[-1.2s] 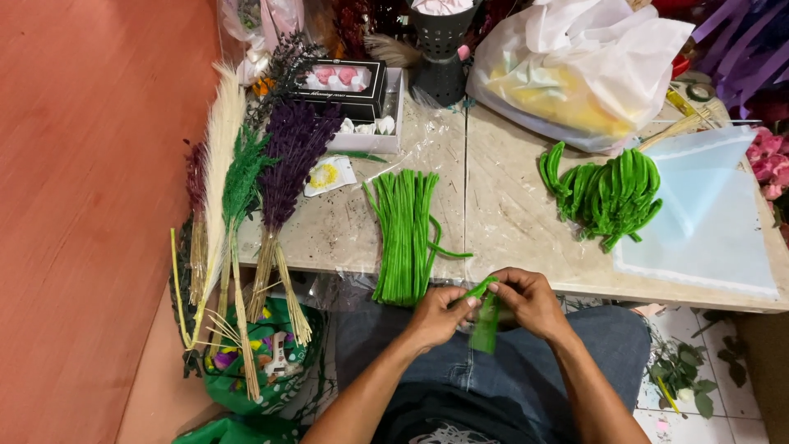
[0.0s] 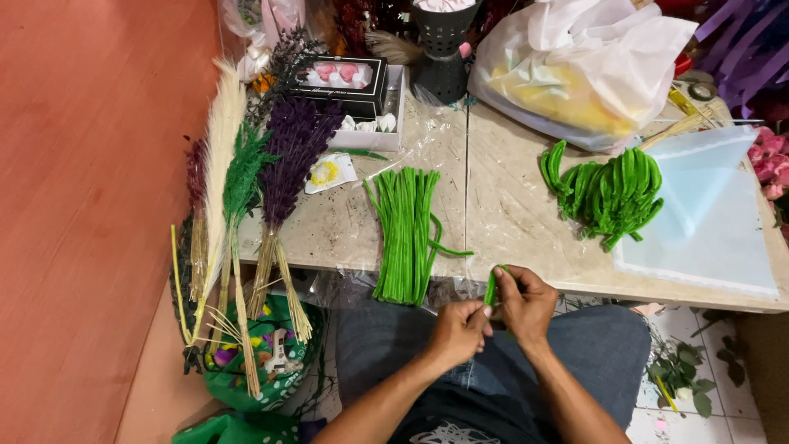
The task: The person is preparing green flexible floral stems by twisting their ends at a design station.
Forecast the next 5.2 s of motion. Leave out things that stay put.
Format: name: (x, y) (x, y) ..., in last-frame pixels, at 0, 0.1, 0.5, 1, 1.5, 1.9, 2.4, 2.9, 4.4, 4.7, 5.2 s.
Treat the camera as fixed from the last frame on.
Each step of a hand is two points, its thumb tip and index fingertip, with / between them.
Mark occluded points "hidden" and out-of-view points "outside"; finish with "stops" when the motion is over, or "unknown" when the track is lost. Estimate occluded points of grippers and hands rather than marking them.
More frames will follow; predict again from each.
folded green pipe cleaner bunch: (492, 294) (492, 294) (488, 290) (491, 311) (484, 311) (481, 313) (483, 309) (484, 299) (493, 316) (475, 313) (469, 323)
left hand: (490, 309)/(491, 326) (489, 309)/(489, 329) (484, 306)/(487, 316) (480, 309)/(484, 314) (487, 311)/(486, 315) (480, 309)/(482, 314) (476, 310)/(478, 314) (479, 302)/(483, 307) (476, 282)/(475, 282) (463, 269)/(466, 271) (466, 277)/(463, 282)
right hand: (500, 271)/(500, 268) (499, 271)/(497, 273) (495, 280)/(488, 278) (494, 285)/(487, 285) (491, 283)/(488, 280) (489, 289)/(488, 290) (488, 285)/(490, 289) (495, 281)/(496, 278) (485, 307)/(484, 305) (482, 294)/(473, 297) (475, 298)/(472, 310)

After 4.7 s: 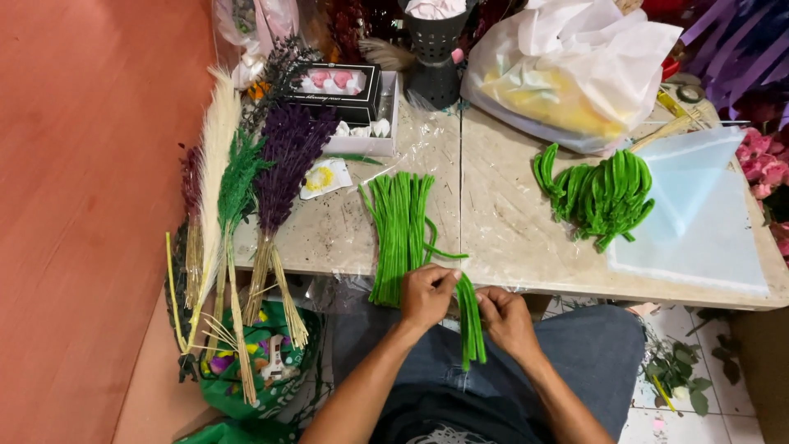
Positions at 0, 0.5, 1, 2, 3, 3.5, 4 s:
folded green pipe cleaner bunch: (470, 316) (464, 326) (464, 298) (475, 304) (471, 309) (470, 311) (467, 298)
left hand: (458, 273)/(460, 274) (460, 281)/(457, 285) (462, 274)/(461, 282) (466, 287)/(461, 274) (466, 298)/(465, 291) (469, 313)/(462, 302) (471, 300)/(464, 294)
right hand: (477, 297)/(468, 300) (470, 301)/(466, 313) (465, 302)/(462, 282) (474, 295)/(471, 294) (469, 296)/(472, 302) (470, 299)/(472, 300) (472, 298)/(475, 296)

